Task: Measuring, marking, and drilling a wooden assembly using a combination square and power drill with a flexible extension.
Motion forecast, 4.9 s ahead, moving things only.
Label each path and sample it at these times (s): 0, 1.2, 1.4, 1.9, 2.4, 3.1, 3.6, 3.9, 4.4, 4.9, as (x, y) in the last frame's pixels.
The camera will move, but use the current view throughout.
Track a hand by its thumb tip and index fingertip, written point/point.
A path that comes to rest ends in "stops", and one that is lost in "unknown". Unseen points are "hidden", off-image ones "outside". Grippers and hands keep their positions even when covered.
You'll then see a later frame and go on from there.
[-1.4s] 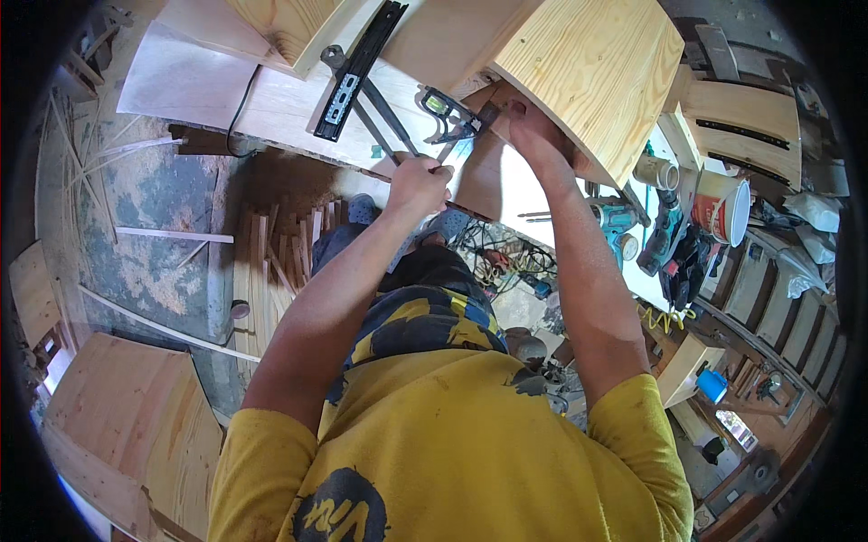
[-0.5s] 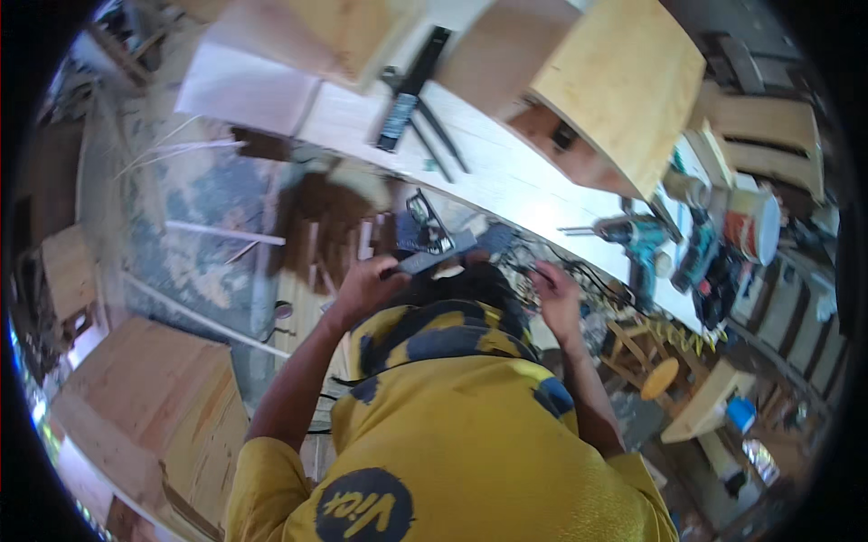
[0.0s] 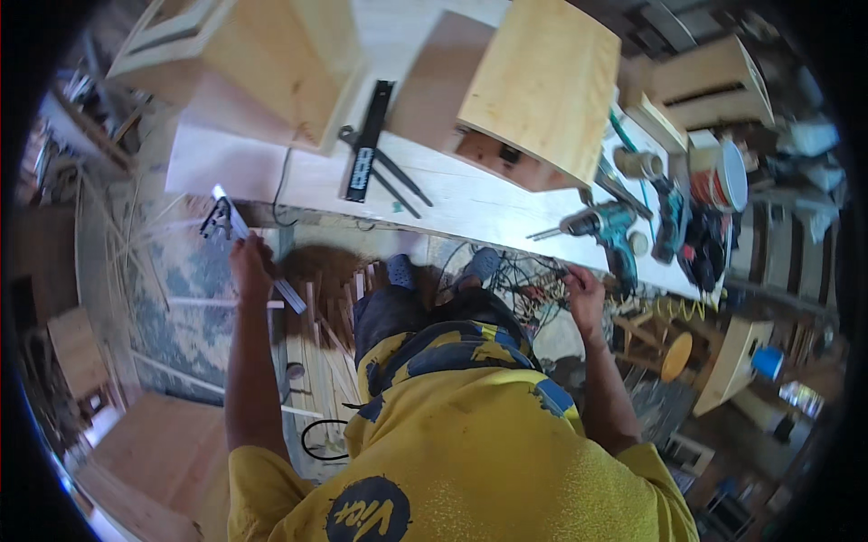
combination square: (241, 233) (256, 170) stops
steel try square with red handle: (610, 182) (610, 182) (610, 182) (690, 213) (687, 219) (717, 261) (712, 226) stops
teal drill with flexible extension: (669, 214) (669, 214) (669, 214) (669, 214) (669, 214) (669, 214) (669, 214) (673, 207) (695, 223) (726, 238)
left hand: (254, 234)/(258, 240) (277, 305)/(277, 303) (289, 321)/(290, 322) (324, 340)/(323, 339) (333, 351)/(331, 349) (343, 340)/(341, 341) (359, 329)/(355, 327) (354, 347)/(352, 345) (365, 334)/(360, 331) (361, 311)/(358, 304)
right hand: (571, 279)/(571, 271) (638, 237)/(635, 227) (640, 231)/(639, 222) (669, 238)/(671, 234) (667, 249)/(681, 240) (695, 276)/(692, 286) (680, 235)/(685, 234) (658, 231)/(658, 229) (684, 246)/(679, 241) (716, 267)/(713, 257)

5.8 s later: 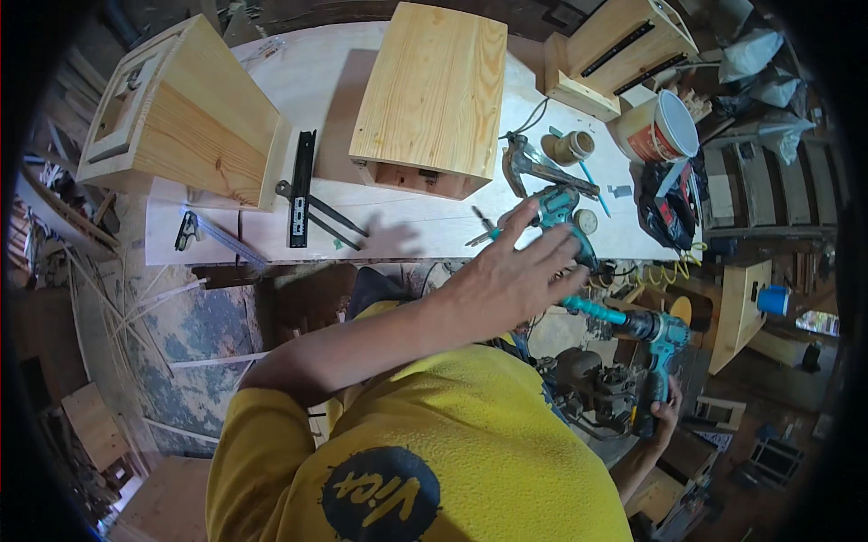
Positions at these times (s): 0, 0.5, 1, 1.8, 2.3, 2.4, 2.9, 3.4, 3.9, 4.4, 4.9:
teal drill with flexible extension: (665, 336) (668, 362) (669, 361) (671, 389) (666, 388) (666, 387) (663, 383) (661, 380) (658, 374) stops
left hand: (541, 282)/(564, 270) (569, 310)/(568, 297) (492, 236)/(501, 214) (433, 199)/(427, 163) (432, 193)/(420, 171) (432, 191)/(419, 173) (433, 182)/(423, 155) (424, 164)/(416, 143) (423, 152)/(417, 130) stops
right hand: (654, 405)/(662, 372) (624, 424)/(634, 384) (649, 398)/(639, 371) (647, 418)/(648, 391) (643, 417)/(637, 392) (641, 417)/(638, 390) (639, 413)/(635, 386) (636, 410)/(634, 385) stops

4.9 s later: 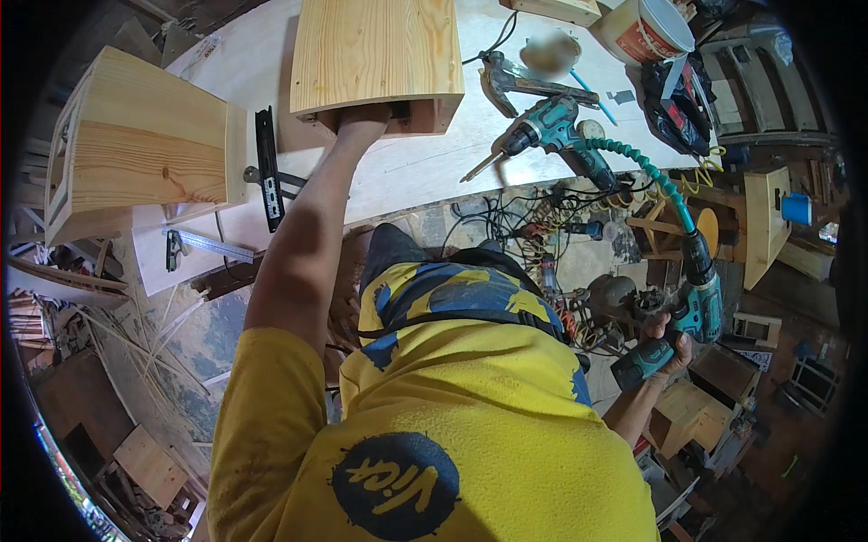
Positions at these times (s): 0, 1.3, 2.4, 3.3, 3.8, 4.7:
teal drill with flexible extension: (701, 299) (691, 295) (692, 283) (723, 243) (719, 253) (720, 266)
left hand: (386, 100)/(381, 80) (387, 99)/(379, 81) (416, 106)/(378, 87) (406, 118)/(376, 95) (405, 117)/(380, 95) (399, 132)/(378, 120)
right hand: (682, 338)/(673, 309) (671, 333)/(662, 305) (677, 319)/(668, 290) (710, 278)/(705, 237) (710, 287)/(699, 256) (708, 298)/(699, 267)

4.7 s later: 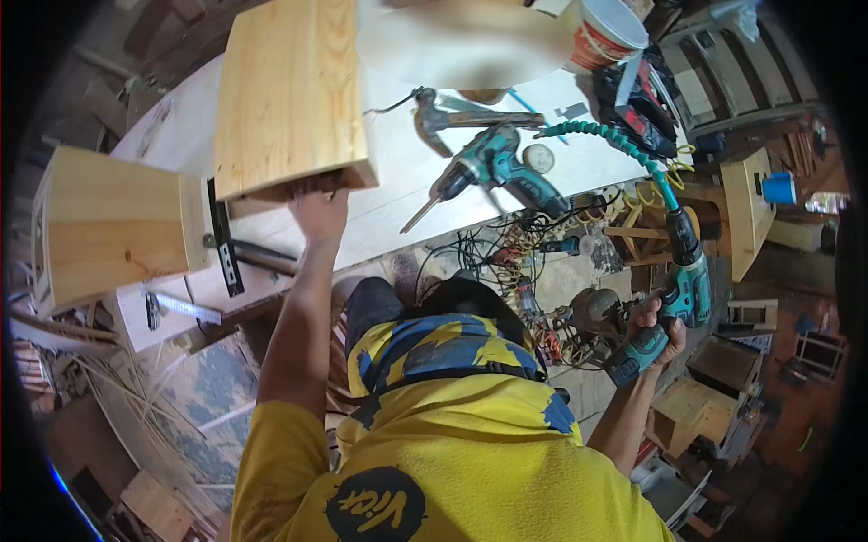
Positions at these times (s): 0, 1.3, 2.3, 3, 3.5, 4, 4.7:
teal drill with flexible extension: (689, 286) (692, 309) (697, 348) (678, 361) (679, 344) (670, 342) (633, 373)
left hand: (342, 184)/(321, 174) (490, 55)/(487, 55) (495, 168)/(500, 162) (435, 188)/(441, 180) (416, 198)/(417, 188) (407, 197)/(409, 182) (383, 232)/(389, 222)
right hand: (677, 324)/(666, 290) (684, 334)/(672, 319) (681, 394)/(676, 345) (659, 411)/(648, 368) (660, 398)/(643, 375) (651, 394)/(635, 370) (610, 420)/(597, 392)

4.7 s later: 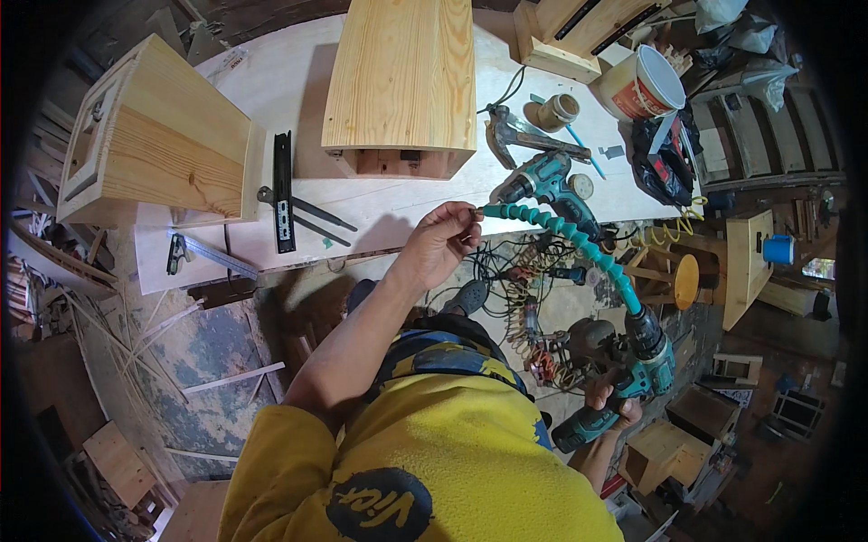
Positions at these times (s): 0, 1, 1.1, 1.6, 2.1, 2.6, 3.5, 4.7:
teal drill with flexible extension: (648, 366) (612, 361) (608, 364) (600, 369) (606, 369) (606, 364) (604, 359) (599, 351)
left hand: (463, 217)/(468, 210) (420, 271)/(423, 258) (432, 277)/(434, 265) (539, 289)/(539, 263) (514, 237)/(517, 229) (379, 214)/(376, 197) (416, 177)/(407, 141) (396, 158)/(397, 141)
right hand: (628, 404)/(617, 381) (597, 404)/(581, 369) (599, 401)/(584, 370) (593, 402)/(584, 370) (598, 402)/(593, 371) (601, 399)/(594, 364) (599, 398)/(592, 361) (597, 389)/(588, 351)

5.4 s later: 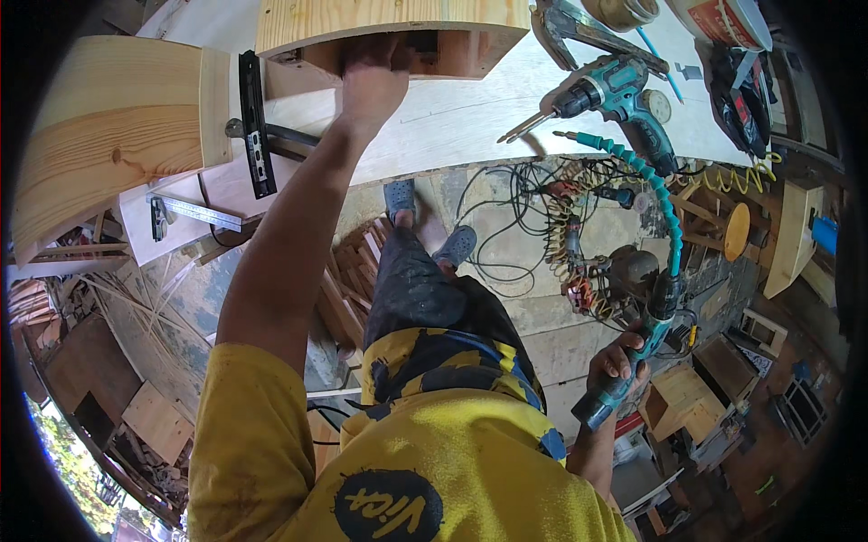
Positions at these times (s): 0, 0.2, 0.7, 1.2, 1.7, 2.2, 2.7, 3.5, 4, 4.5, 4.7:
teal drill with flexible extension: (656, 322) (654, 323) (689, 264) (656, 78) (633, 63) stops
black drawer slide: (423, 43) (423, 44) (425, 48) (420, 34) (420, 29) (420, 24) (413, 5) (416, 4) (413, 7) (411, 25) (406, 31)
left hand: (410, 50)/(404, 29) (418, 50)/(406, 27) (408, 47)/(399, 30) (415, 44)/(407, 19) (412, 45)/(406, 21) (413, 42)/(414, 15) (409, 59)/(401, 42) (396, 57)/(390, 42) (395, 58)/(395, 35) (399, 58)/(406, 24) (408, 61)/(408, 31)
right hand: (645, 367)/(639, 317) (644, 366)/(638, 318) (685, 311)/(675, 255) (687, 115)/(653, 76) (654, 73)/(617, 59) (613, 101)/(606, 138) (393, 39)/(412, 11) (400, 13)/outside (401, 11)/outside (419, 66)/(426, 22) (410, 49)/(422, 24)

